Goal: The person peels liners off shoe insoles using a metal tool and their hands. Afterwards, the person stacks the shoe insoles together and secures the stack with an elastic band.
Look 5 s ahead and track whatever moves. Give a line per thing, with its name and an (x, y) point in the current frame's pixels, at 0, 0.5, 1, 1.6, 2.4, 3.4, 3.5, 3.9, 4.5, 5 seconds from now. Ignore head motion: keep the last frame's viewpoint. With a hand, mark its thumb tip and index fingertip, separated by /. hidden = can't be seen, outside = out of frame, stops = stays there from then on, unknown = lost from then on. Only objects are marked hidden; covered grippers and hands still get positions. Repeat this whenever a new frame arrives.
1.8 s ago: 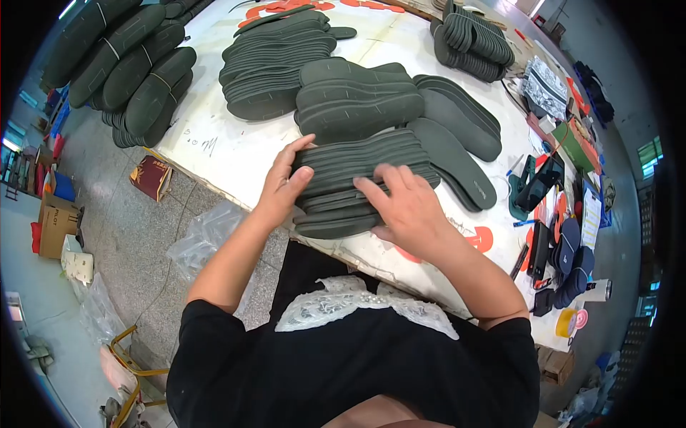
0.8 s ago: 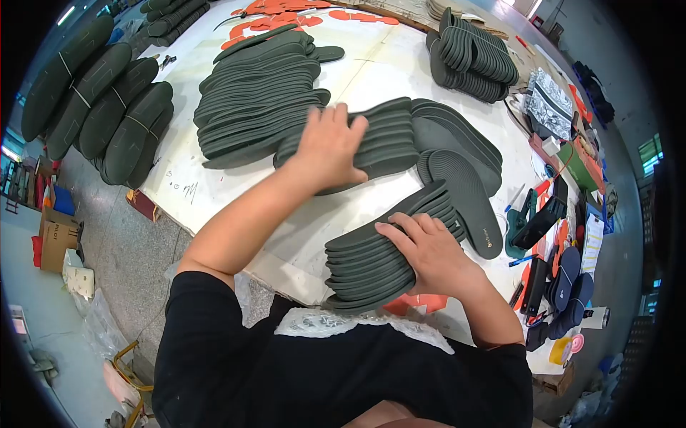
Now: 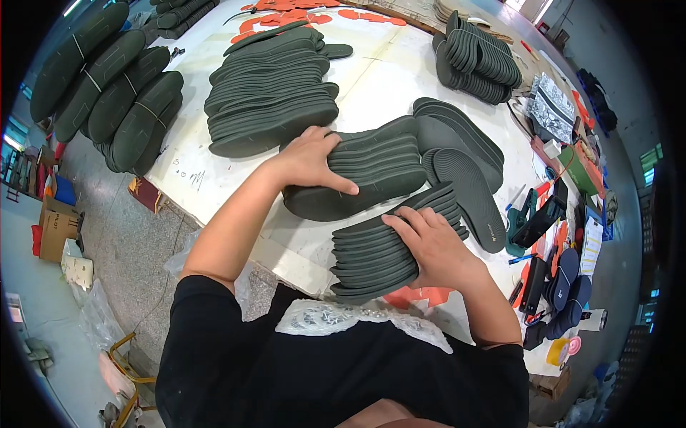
large stack of dark green insoles: (386, 246) (365, 245) (291, 233) (293, 212) (312, 210) (328, 219) (328, 221) (339, 221) (338, 219) (334, 215)
medium stack of dark green insoles: (359, 171) (351, 170) (278, 168) (285, 154) (306, 144) hidden hidden hidden hidden hidden
left hand: (347, 193)/(331, 144) (328, 194)/(316, 152) (238, 172)/(228, 133) (230, 137)/(220, 119) (260, 147)/(257, 141) (244, 126)/(271, 133) (241, 129)/(271, 134) (234, 131)/(266, 133) stops
right hand: (415, 273)/(387, 219) (394, 272)/(362, 215) (333, 269)/(304, 196) (356, 251)/(347, 175) (372, 273)/(377, 200) (416, 297)/(428, 275) (410, 303)/(424, 284) (406, 304)/(419, 280) (400, 283)/(412, 249) (391, 262)/(405, 230)

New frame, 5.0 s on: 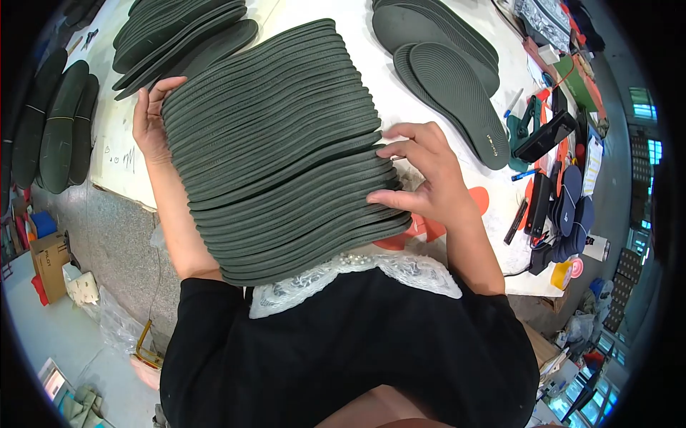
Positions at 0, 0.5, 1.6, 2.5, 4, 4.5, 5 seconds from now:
large stack of dark green insoles: (281, 155) (282, 155) (285, 165) (290, 172) (294, 173) (295, 181) (286, 183)
white elastic band: hidden hidden hidden hidden (407, 41) (299, 71) (301, 183)
left hand: (140, 94)/(181, 80) (145, 94)/(182, 78) (176, 103)/(172, 72) (261, 95)/(263, 96) (245, 91)/(240, 86) (258, 109)/(255, 99) (213, 142)/(206, 146)
right hand: (369, 202)/(382, 157) (355, 168)/(372, 129) (313, 104)/(330, 74) (393, 109)/(406, 77) (417, 30)/(420, 29) (350, 56)/(369, 55) (424, 248)/(413, 234)

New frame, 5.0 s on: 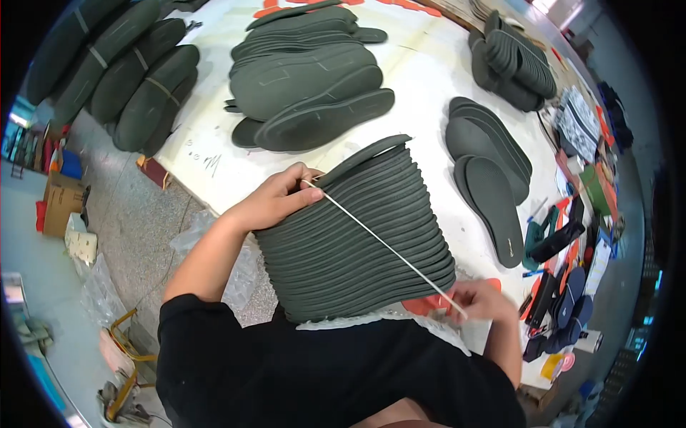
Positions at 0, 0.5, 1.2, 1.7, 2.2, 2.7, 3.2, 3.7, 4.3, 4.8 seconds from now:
large stack of dark green insoles: (354, 241) (359, 229) (194, 195) (203, 161) stops
small stack of dark green insoles: (489, 139) (489, 139) (489, 139) (489, 139) (489, 139) (489, 139) (484, 142) (449, 214) (435, 269) (437, 257)
pair of ribbed green insoles with logo: (491, 207) (491, 207) (491, 207) (491, 207) (474, 198) (483, 165) (514, 135) hidden hidden hidden
single green insole with logo: hidden hidden hidden (342, 169) (362, 160) (367, 123) (347, 125) stops
white elastic band: (381, 244) (284, 221) (176, 191) (202, 164) stops
left hand: (318, 189)/(306, 189) (276, 215)/(267, 150) (136, 195)/(149, 171) (197, 172)/(188, 142) (326, 206)/(341, 182) (362, 152)/(384, 127) (466, 119)/(460, 91) (409, 190)/(409, 192) (385, 296)/(406, 226) (402, 268)/(389, 215)
right hand: (448, 315)/(441, 304) (439, 272)/(464, 234) (242, 232)/(199, 211) (253, 191)/(229, 154) (483, 231)/(499, 210) (490, 196)/(499, 177) (519, 174)/(532, 154) (470, 257)/(491, 210) (470, 283)/(494, 238) (483, 287)/(501, 274)

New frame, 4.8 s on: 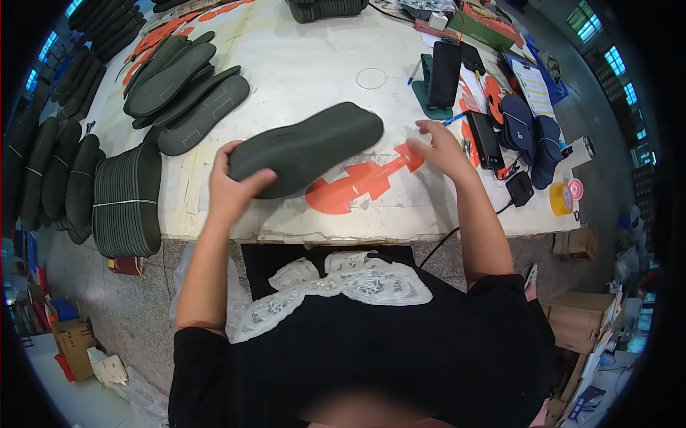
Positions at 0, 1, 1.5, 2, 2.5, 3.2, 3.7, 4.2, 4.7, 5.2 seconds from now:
small stack of dark green insoles: (305, 150) (319, 199) (326, 203) stops
orange insole-shaped liner: (364, 180) (322, 172) (337, 164) (331, 167) (326, 171) hidden hidden (338, 168) (328, 172) (326, 169)
thin metal tool: hidden hidden (431, 124) (419, 125) (367, 132) (389, 136) (379, 162) (394, 154) (320, 147) (323, 135)
single dark green insole: (305, 146) (327, 198) (318, 205) (318, 208) (317, 211) hidden hidden (323, 210) (333, 205) (338, 203)
left hand: (271, 174)/(242, 145) (251, 176)/(258, 156) (307, 205)/(307, 174) unknown
right hand: (393, 156)/(409, 137) (388, 125)/(385, 121) (447, 113)/(430, 112) (412, 127)/(411, 119) (358, 143)/(354, 137) (380, 144)/(375, 138) (372, 167)/(369, 161) (386, 160)/(383, 151) (326, 153)/(320, 149) (315, 150)/(307, 143)

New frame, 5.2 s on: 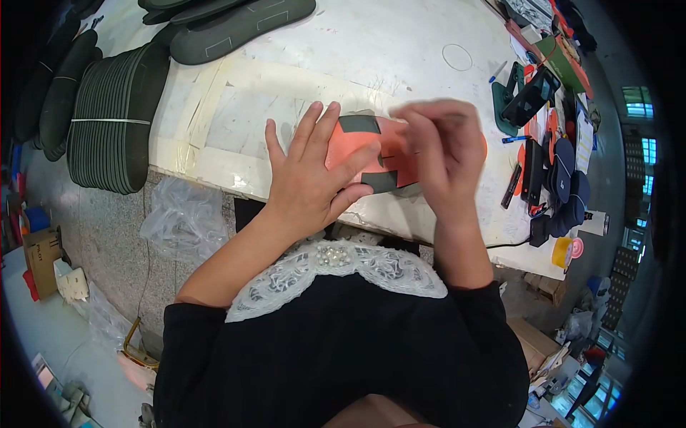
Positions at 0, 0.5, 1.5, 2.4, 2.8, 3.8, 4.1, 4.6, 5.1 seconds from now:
thin metal tool: (429, 119) (431, 187) (508, 149) (457, 159) (467, 147) (397, 173) (430, 179) (522, 157) (455, 138)
single dark green insole: (379, 181) (376, 179) (273, 40) stops
single dark green insole: hidden hidden (349, 178) (354, 179) (359, 179) (370, 180) (375, 176) (290, 58) (290, 58)
right hand: (408, 130)/(405, 119) (427, 183)/(427, 176) (495, 147)/(498, 141) (449, 161)/(446, 157) (453, 154)/(452, 147) (389, 180)/(384, 175) (426, 180)/(424, 177) (524, 155)/(524, 151) (446, 140)/(446, 133)

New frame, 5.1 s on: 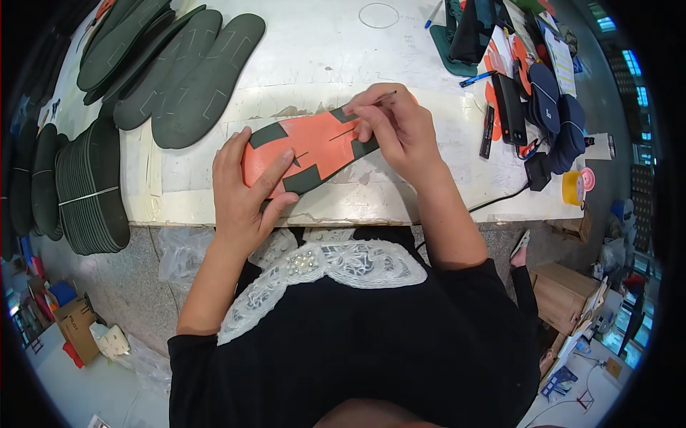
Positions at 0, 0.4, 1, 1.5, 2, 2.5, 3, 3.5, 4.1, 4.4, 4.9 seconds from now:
orange insole-shaped liner: (324, 144) (324, 143) (325, 142) (306, 148) (317, 135) (225, 85) (326, 139) (323, 144) (327, 142) (326, 144) (357, 126)
thin metal tool: (375, 103) (399, 95) (394, 114) (295, 119) (310, 173) (437, 103) (444, 98) (371, 102) (393, 124) (376, 103) (263, 131)
single dark green insole: (302, 180) (305, 179) (309, 177) (322, 175) (318, 176) (238, 112) (208, 89) stops
right hand: (366, 109)/(363, 102) (393, 101)/(390, 93) (383, 126)/(377, 116) (288, 124)/(279, 126) (303, 177)/(295, 176) (424, 108)/(425, 102) (436, 97)/(439, 90) (362, 113)/(358, 110) (385, 130)/(382, 126) (356, 124)/(350, 118) (275, 133)/(267, 134)

